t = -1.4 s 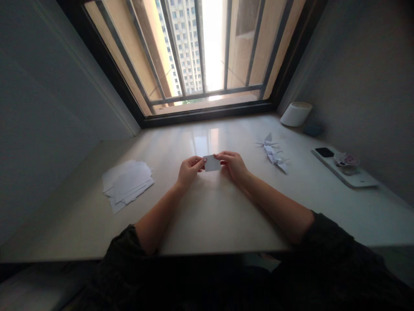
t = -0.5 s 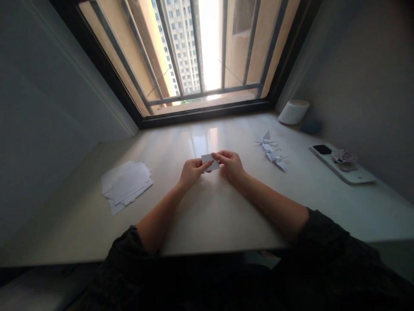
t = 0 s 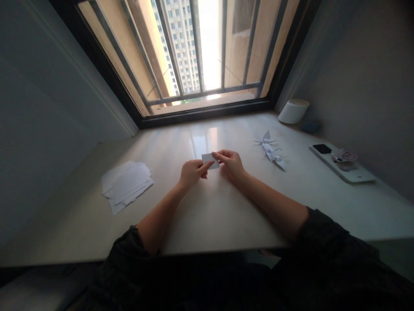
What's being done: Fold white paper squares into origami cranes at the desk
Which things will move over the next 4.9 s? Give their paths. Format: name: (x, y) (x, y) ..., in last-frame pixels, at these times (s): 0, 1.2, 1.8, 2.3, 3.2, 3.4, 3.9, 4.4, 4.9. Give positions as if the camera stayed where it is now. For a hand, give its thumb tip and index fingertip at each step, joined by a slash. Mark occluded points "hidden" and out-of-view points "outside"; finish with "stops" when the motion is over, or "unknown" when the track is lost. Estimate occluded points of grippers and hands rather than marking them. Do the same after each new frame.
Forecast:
left hand: (213, 162)/(207, 175) (211, 164)/(210, 174) (211, 165)/(209, 174) (210, 162)/(210, 169) (205, 159)/(203, 165) (206, 159)/(206, 165) (205, 158)/(206, 164) (201, 155)/(201, 161) (208, 161)/(207, 167)
right hand: (213, 153)/(214, 158) (212, 158)/(213, 162) (214, 154)/(216, 159) (217, 150)/(217, 155) (208, 161)/(210, 165) (209, 159)/(212, 163) stops

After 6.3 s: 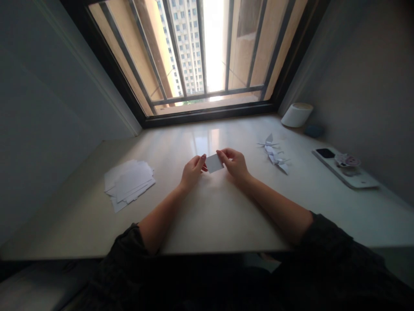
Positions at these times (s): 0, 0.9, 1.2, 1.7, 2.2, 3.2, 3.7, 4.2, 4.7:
folded white paper square: (214, 162) (206, 155) (205, 156) (206, 155) (206, 156) (209, 153) stops
left hand: (205, 156)/(207, 166) (206, 156)/(207, 161) (206, 156)/(206, 160) (205, 156)/(206, 160) (207, 157)/(206, 161) (211, 160)/(209, 159) stops
right hand: (218, 152)/(218, 158) (215, 157)/(212, 152) (214, 159)/(212, 153) (215, 159)/(212, 153) (213, 161)/(211, 156) (214, 156)/(214, 157) stops

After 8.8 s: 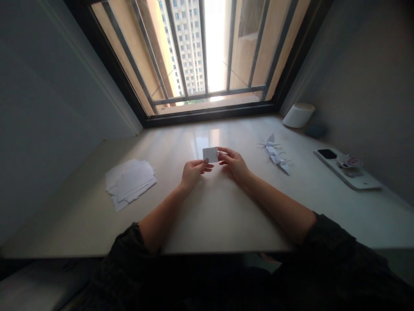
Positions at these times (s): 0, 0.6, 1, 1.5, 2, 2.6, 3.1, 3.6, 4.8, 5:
left hand: (210, 158)/(212, 164) (213, 162)/(212, 163) (208, 158)/(208, 158) (215, 165)/(208, 149) (216, 166)/(214, 153) (210, 159)/(208, 155) (208, 158)/(205, 161) (204, 155)/(200, 162) (206, 156)/(203, 158) (206, 156)/(202, 158)
right hand: (217, 154)/(215, 150) (219, 152)/(219, 156) (214, 158)/(215, 150) (217, 154)/(215, 154) (217, 154)/(212, 154) (215, 157)/(210, 156) (210, 164)/(208, 159) (211, 161)/(211, 160) (214, 158)/(215, 156) (214, 158)/(215, 156)

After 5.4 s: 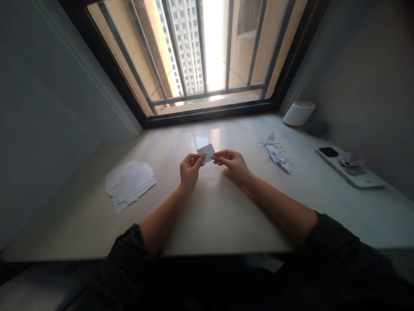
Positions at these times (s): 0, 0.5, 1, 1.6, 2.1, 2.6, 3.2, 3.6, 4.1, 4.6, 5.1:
left hand: (205, 156)/(202, 158) (208, 158)/(201, 158) (206, 157)/(196, 162) (209, 160)/(202, 162) (204, 156)/(195, 160) (203, 156)/(195, 159) (210, 160)/(198, 157) (208, 159)/(195, 159) (205, 158)/(198, 153) (210, 160)/(205, 150) (206, 157)/(204, 157)

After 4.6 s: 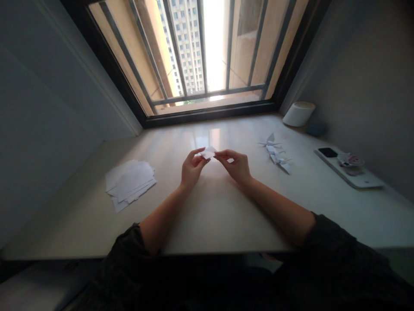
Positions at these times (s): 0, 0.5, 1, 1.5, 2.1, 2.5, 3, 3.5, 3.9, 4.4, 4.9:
left hand: (211, 159)/(205, 150) (206, 157)/(204, 157) (205, 157)/(203, 156) (205, 158)/(202, 157) (207, 158)/(204, 158) (206, 158)/(203, 159) (206, 158)/(203, 159) (208, 158)/(198, 151) (209, 159)/(201, 152) stops
right hand: (216, 157)/(215, 155) (213, 160)/(213, 156) (212, 161)/(215, 158) (211, 162)/(216, 161) (210, 162)/(212, 163) (210, 163)/(211, 164) (210, 161)/(211, 165) (211, 161)/(212, 165) (212, 161)/(213, 165) (211, 161)/(213, 165) (210, 163)/(209, 163)

